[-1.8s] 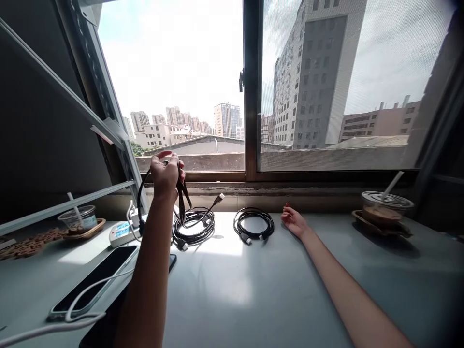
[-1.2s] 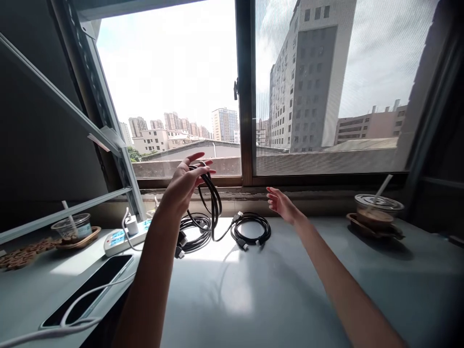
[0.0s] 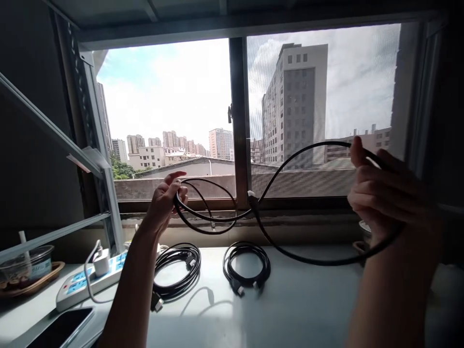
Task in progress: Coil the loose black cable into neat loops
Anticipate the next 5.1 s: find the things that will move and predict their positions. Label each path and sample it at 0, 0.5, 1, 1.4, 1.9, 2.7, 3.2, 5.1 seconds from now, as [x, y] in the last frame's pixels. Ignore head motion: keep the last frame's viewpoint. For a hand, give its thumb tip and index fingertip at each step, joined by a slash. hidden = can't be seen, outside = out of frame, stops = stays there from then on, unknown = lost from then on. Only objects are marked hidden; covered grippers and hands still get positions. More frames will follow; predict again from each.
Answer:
loose black cable: [265, 203] [261, 216] [263, 251] [253, 243] [248, 243] [261, 203] [251, 222] [242, 207]
left hand: [186, 183]/[187, 176] [175, 173]/[177, 171] unknown
right hand: [377, 159]/[352, 142] [371, 162]/[356, 149] [275, 186]/[261, 192] [232, 227]/[243, 229] [239, 220]/[246, 228] [273, 176]/[270, 164] [244, 188]/[241, 184] [238, 180]/[237, 179]

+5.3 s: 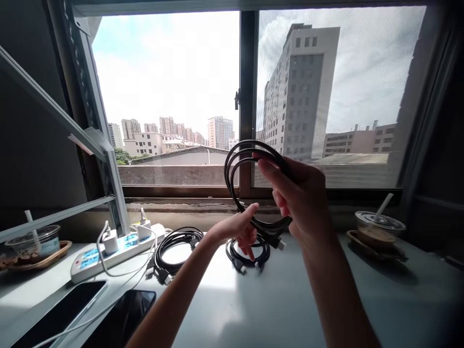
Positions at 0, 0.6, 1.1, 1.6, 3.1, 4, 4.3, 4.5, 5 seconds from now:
loose black cable: [260, 189] [256, 166] [251, 180] [257, 186] [259, 210] stops
left hand: [260, 200]/[251, 243] [240, 182]/[248, 196] [231, 170]/[227, 181] [230, 171]/[235, 189] [240, 171]/[249, 193] [251, 175]/[219, 207] [248, 173]/[226, 203] stops
right hand: [258, 162]/[253, 160] [274, 153]/[266, 149] [262, 166]/[264, 157] [272, 163]/[265, 152] [252, 174]/[254, 170] [261, 170]/[263, 188] [259, 172]/[260, 190] [258, 174]/[258, 191] [259, 179]/[259, 195]

